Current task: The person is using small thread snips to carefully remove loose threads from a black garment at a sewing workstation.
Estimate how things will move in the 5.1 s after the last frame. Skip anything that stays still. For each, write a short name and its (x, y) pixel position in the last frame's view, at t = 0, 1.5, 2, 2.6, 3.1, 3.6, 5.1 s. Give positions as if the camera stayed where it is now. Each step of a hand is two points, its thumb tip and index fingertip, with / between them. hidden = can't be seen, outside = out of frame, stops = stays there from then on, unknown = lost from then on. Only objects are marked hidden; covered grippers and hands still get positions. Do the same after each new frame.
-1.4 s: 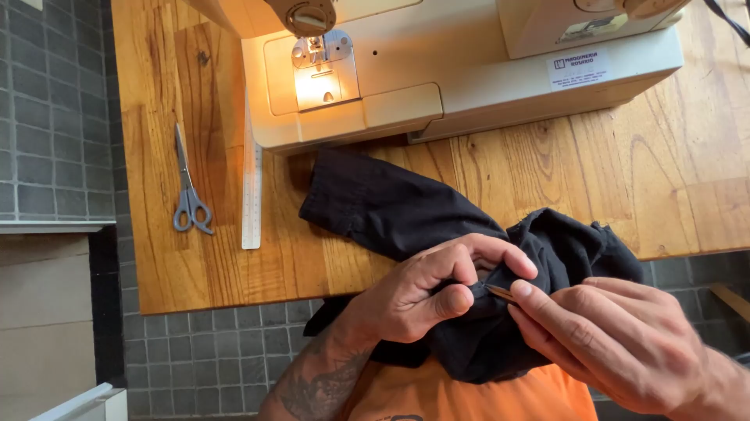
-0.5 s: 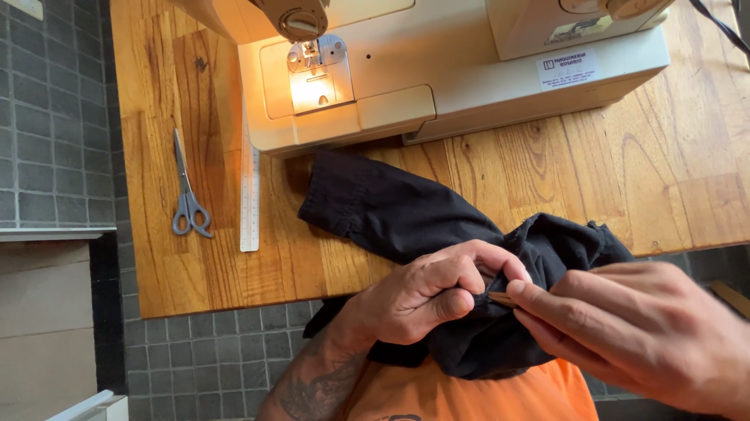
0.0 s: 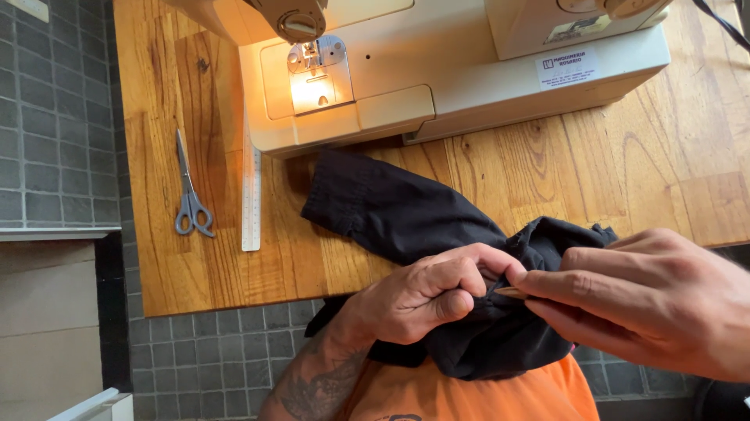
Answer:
black garment with red logo: (490, 278) (491, 282) (489, 285) (467, 276) (477, 277) (493, 299) (504, 270)
blue thread snips: (521, 296) (520, 302) (545, 283) (558, 250) (616, 242) (621, 217) (621, 246)
left hand: (463, 301)/(473, 309) (453, 302)/(468, 314) (450, 302)/(460, 312) (450, 319)/(444, 295) (464, 301)/(469, 304) (454, 341)/(452, 346) (523, 315)/(521, 240)
right hand: (538, 308)/(519, 275) (531, 318)/(502, 280) (537, 308)/(513, 257) (527, 279)/(538, 270) (562, 236)/(580, 242) (589, 222)/(567, 220) (595, 267)/(649, 210)

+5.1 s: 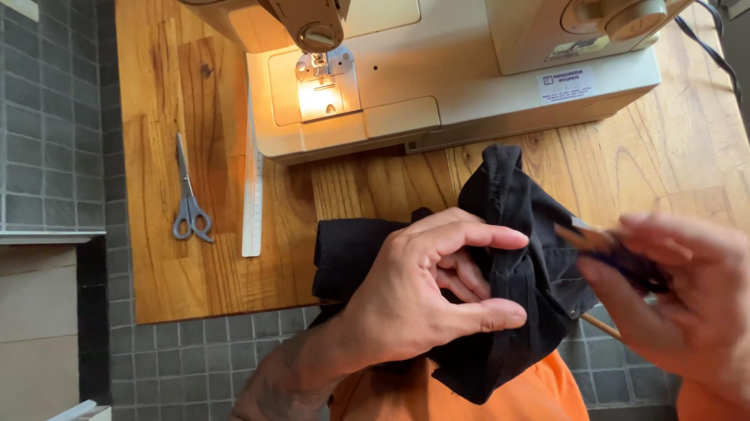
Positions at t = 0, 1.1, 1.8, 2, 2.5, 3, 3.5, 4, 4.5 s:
black garment with red logo: (504, 275) (510, 278) (505, 283) (502, 286) (502, 292) (496, 297) (497, 301) (501, 303) (495, 307)
blue thread snips: (612, 254) (550, 276) (544, 286) (543, 287) (543, 293) (533, 293) (537, 291) (534, 298) (530, 307)
left hand: (522, 319)/(520, 246) (535, 332)/(541, 256) (530, 343)/(545, 263) (528, 347)/(542, 268) (524, 356)/(541, 273) (521, 348)/(544, 271) (519, 353)/(544, 268) (518, 362)/(556, 288) (510, 364)/(546, 291)
right hand: (587, 274)/(638, 219) (557, 283)/(553, 252) (562, 291)/(554, 265) (554, 293)/(550, 263) (558, 299)/(547, 270) (554, 298)/(542, 275) (563, 289)/(547, 275) (566, 311)/(520, 282) (589, 319)/(533, 283)

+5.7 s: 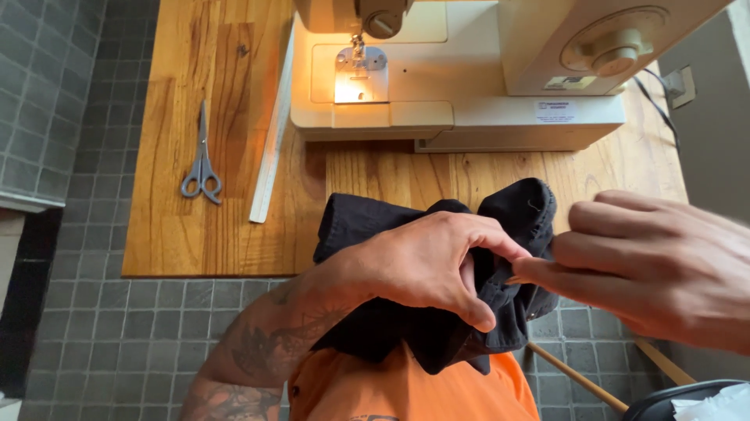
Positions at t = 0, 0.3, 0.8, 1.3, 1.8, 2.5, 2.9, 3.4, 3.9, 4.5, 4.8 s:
left hand: (491, 328)/(533, 272) (490, 329)/(533, 279) (487, 332)/(533, 277) (484, 333)/(527, 280) (484, 335)/(521, 281) (482, 338)/(534, 277) (481, 338)/(533, 277) (483, 341)/(532, 281) (480, 339)/(533, 280) (480, 341)/(532, 278) (481, 344)/(529, 285)
right hand: (567, 289)/(515, 262) (559, 290)/(513, 272) (553, 300)/(508, 273) (546, 299)/(501, 271) (543, 299)/(504, 270) (546, 297)/(506, 273) (544, 296)/(504, 272) (547, 301)/(507, 274) (553, 302)/(508, 277) (549, 304)/(502, 275) (543, 302)/(501, 275)

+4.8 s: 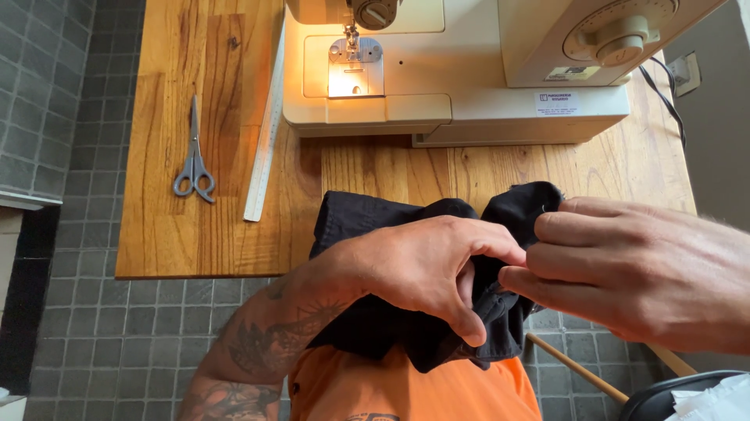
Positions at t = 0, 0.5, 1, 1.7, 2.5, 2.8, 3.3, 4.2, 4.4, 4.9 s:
black garment with red logo: (483, 282) (483, 284) (491, 275) (491, 265) (454, 284) (461, 292) (443, 272) (459, 247) (472, 249) (458, 260)
blue thread snips: hidden (584, 218) (608, 221) (616, 188) (528, 265) (525, 296) (519, 308) (558, 301) (551, 266) (567, 263)
left hand: (481, 343)/(531, 281) (467, 349)/(535, 264) (523, 325)/(481, 264) (507, 238)/(470, 248) (465, 231)/(463, 233) (486, 257)/(485, 243) (437, 217)/(447, 220) (493, 281)/(457, 286) (472, 262)/(450, 285) (450, 237)/(434, 251)
right hand: (545, 300)/(502, 272) (535, 239)/(534, 172) (547, 206)/(557, 198) (592, 135)/(587, 142) (493, 251)/(494, 216) (488, 257)/(490, 241) (486, 268)/(512, 268) (512, 279)/(509, 287) (505, 260)/(513, 276) (529, 238)/(527, 261)

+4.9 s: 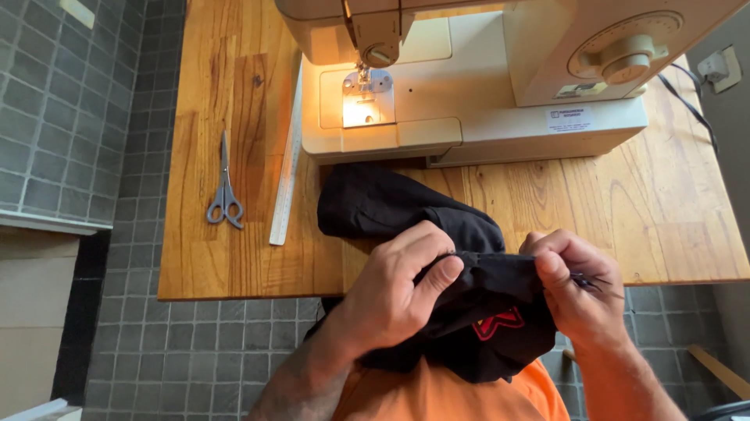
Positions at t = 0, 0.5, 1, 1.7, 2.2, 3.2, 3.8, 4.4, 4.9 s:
black garment with red logo: (469, 281) (483, 287) (458, 297) (476, 296) (467, 305) (470, 309) (478, 306) (482, 303) (480, 299)
blue thread snips: (582, 281) (567, 275) (545, 255) (536, 277) (525, 288) (501, 279) (498, 280) (519, 276) (523, 271)
left hand: (457, 260)/(445, 272) (484, 300)/(460, 297) (482, 274)/(467, 291) (462, 271)/(461, 282) (469, 283)/(454, 293) (465, 287)/(453, 297) stops
right hand: (542, 257)/(542, 279) (530, 254)/(528, 272) (515, 241)/(516, 222) (523, 289)/(537, 248) (517, 292)/(526, 260) (510, 300)/(510, 272) (507, 293)/(508, 270) (529, 291)/(527, 260) (541, 287)/(533, 251)

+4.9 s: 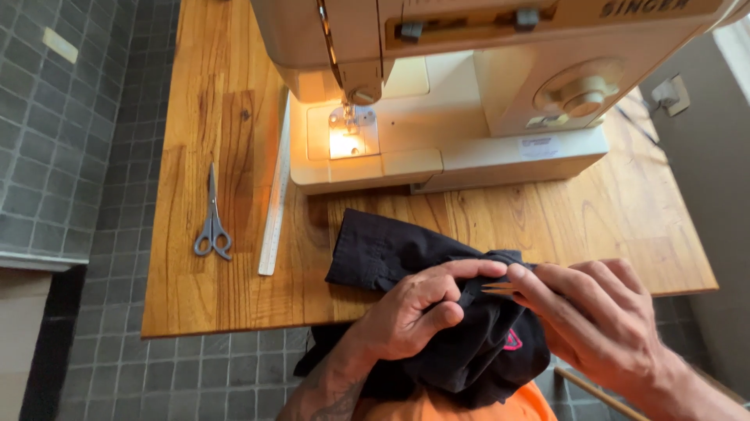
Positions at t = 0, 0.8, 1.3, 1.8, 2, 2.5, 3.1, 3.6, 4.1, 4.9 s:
blue thread snips: (506, 289) (489, 296) (483, 293) (495, 298) (497, 302) (495, 301) (491, 302) stops
right hand: (524, 304)/(514, 270) (507, 308)/(499, 283) (505, 305)/(498, 284) (529, 311)/(508, 284) (523, 309)/(511, 288) (527, 309)/(510, 286) (513, 309)/(506, 290) (518, 318)/(501, 289) (529, 315)/(504, 285) (529, 314)/(503, 286)

